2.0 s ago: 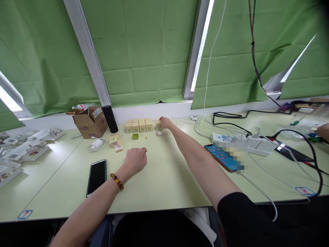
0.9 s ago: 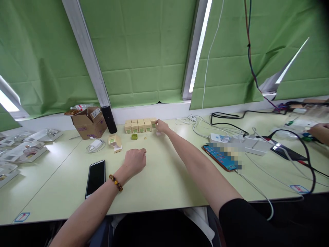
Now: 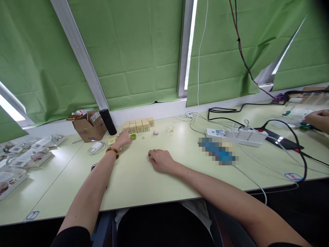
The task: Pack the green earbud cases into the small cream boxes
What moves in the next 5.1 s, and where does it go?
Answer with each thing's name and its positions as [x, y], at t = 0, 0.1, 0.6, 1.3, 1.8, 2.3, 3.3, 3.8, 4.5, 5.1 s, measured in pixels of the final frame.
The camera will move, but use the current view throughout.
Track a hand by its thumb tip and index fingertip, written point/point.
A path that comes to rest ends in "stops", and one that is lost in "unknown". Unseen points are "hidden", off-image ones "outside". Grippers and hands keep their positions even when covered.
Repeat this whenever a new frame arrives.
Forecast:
green earbud case: [133, 137] [133, 137] [143, 142] [145, 149] [141, 149] [135, 143] [139, 144] [141, 145] [148, 151] [148, 152]
small cream loop piece: [143, 138] [143, 138] [143, 138] [143, 138] [143, 138] [145, 137] [155, 142] [155, 144] [150, 149] hidden
left hand: [132, 140]/[130, 134] [133, 141]/[132, 135] [141, 147]/[144, 139] [150, 154]/[145, 145] [147, 151]/[141, 139] [140, 146]/[136, 139] [139, 143]/[138, 137] [138, 145]/[142, 139] [145, 151]/[151, 147] [145, 152]/[150, 146]
right hand: [152, 159]/[150, 157] [152, 159]/[150, 156] [154, 155]/[151, 152] [152, 156]/[147, 153] [152, 155]/[148, 149] [148, 140]/[147, 136] [156, 139]/[157, 140] [154, 144]/[157, 142] [155, 151]/[149, 151] [153, 150]/[150, 151]

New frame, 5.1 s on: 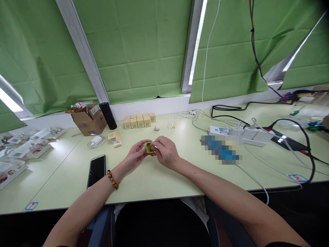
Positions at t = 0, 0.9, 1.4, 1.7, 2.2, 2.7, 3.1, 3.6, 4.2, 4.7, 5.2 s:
left hand: [146, 147]/[151, 142] [149, 150]/[152, 145] [147, 146]/[150, 140] [148, 146]/[146, 140] [146, 147]/[146, 146] [144, 145]/[143, 147] [144, 146]/[142, 139] [147, 149]/[148, 139] stops
right hand: [154, 146]/[150, 146] [153, 148]/[151, 151] [155, 148]/[151, 146] [149, 152]/[150, 139] [152, 148]/[151, 140] [151, 148]/[151, 140] [154, 146]/[151, 136] [154, 149]/[150, 141] [153, 150]/[147, 146] stops

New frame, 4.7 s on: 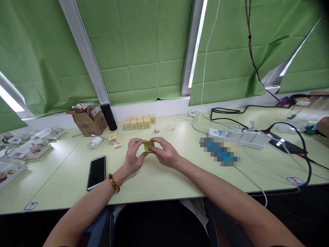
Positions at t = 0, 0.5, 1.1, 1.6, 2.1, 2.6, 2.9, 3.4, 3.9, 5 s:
green earbud case: [149, 146] [149, 146] [149, 146] [149, 146] [151, 146] [149, 148] [142, 141] stops
pale pink rounded insert: [157, 130] [157, 130] [157, 130] [157, 130] [157, 130] [157, 130] [156, 129] [155, 128] [155, 142] [155, 144]
left hand: [147, 150]/[147, 142] [147, 150]/[147, 141] [148, 151]/[147, 141] [151, 153]/[146, 142] [151, 154]/[149, 140] [152, 151]/[148, 144] [144, 144]/[143, 138] [143, 144]/[140, 138] [143, 145]/[139, 138] [144, 147]/[141, 138]
right hand: [153, 150]/[147, 147] [153, 151]/[148, 149] [153, 150]/[149, 145] [152, 151]/[148, 141] [151, 151]/[146, 147] [147, 154]/[147, 149] [158, 140]/[155, 133] [157, 129]/[154, 128] [157, 146]/[156, 138] [155, 147]/[155, 141]

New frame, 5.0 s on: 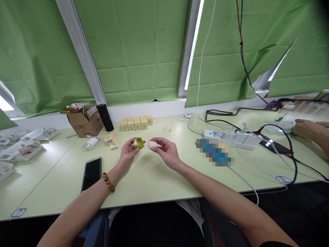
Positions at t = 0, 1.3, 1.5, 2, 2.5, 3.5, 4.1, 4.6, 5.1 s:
green earbud case: [139, 143] [145, 149] stops
pale pink rounded insert: [152, 145] [150, 148] [151, 149] [149, 150] [148, 150] [146, 150] stops
left hand: [140, 148]/[138, 140] [146, 154]/[146, 143] [146, 155]/[146, 144] [149, 155]/[148, 143] [146, 150]/[150, 148] [147, 150]/[148, 145] [146, 150]/[148, 144] [148, 150]/[149, 148] [146, 149]/[147, 150]
right hand: [152, 148]/[152, 142] [147, 149]/[148, 148] [147, 149]/[148, 148] [146, 150]/[147, 150] [147, 154]/[146, 147] [149, 153]/[144, 149] [148, 153]/[144, 148] stops

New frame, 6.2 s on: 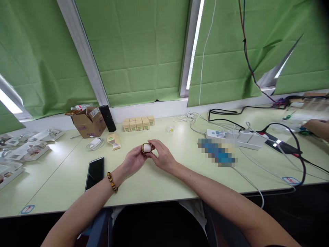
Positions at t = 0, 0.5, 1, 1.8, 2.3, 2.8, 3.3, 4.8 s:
green earbud case: [147, 148] [137, 142] [138, 143] [135, 144] [134, 143] [135, 143] [133, 141] [144, 145]
pale pink rounded insert: [147, 148] [137, 141] [138, 141] [135, 141] [134, 141] [135, 141] [135, 140] hidden
clear plastic cover with yellow tag: [170, 129] [170, 129] [166, 131] [143, 146] [149, 144] [147, 145] [149, 142] [151, 146]
left hand: [143, 146]/[149, 147] [134, 141]/[137, 140] [134, 141]/[138, 139] [131, 141]/[134, 141] [131, 141]/[133, 141] [132, 141]/[134, 141] [131, 141]/[133, 136] [145, 149]/[141, 139]
right hand: [149, 151]/[147, 141] [163, 140]/[161, 134] [168, 131]/[166, 131] [152, 145]/[148, 146] [157, 141]/[153, 145] [155, 148]/[152, 142] [157, 146]/[152, 138] [143, 155]/[150, 144]

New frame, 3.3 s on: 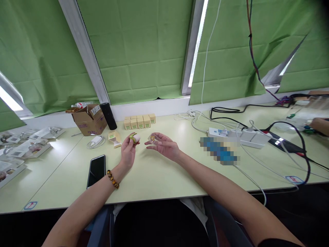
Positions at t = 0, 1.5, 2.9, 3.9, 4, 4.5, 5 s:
green earbud case: [134, 139] [146, 143] [147, 143] [147, 142] [147, 142] [155, 138] [153, 139]
left hand: [133, 139]/[134, 134] [146, 147]/[142, 137] [146, 145]/[139, 140] [145, 144]/[142, 141] [141, 141]/[141, 140] [141, 143]/[141, 141] [143, 148]/[143, 145]
right hand: [159, 144]/[154, 136] [145, 153]/[151, 142] [144, 151]/[150, 139] [146, 149]/[148, 139] [149, 146]/[149, 138] [159, 137]/[153, 135] [152, 144]/[152, 134]

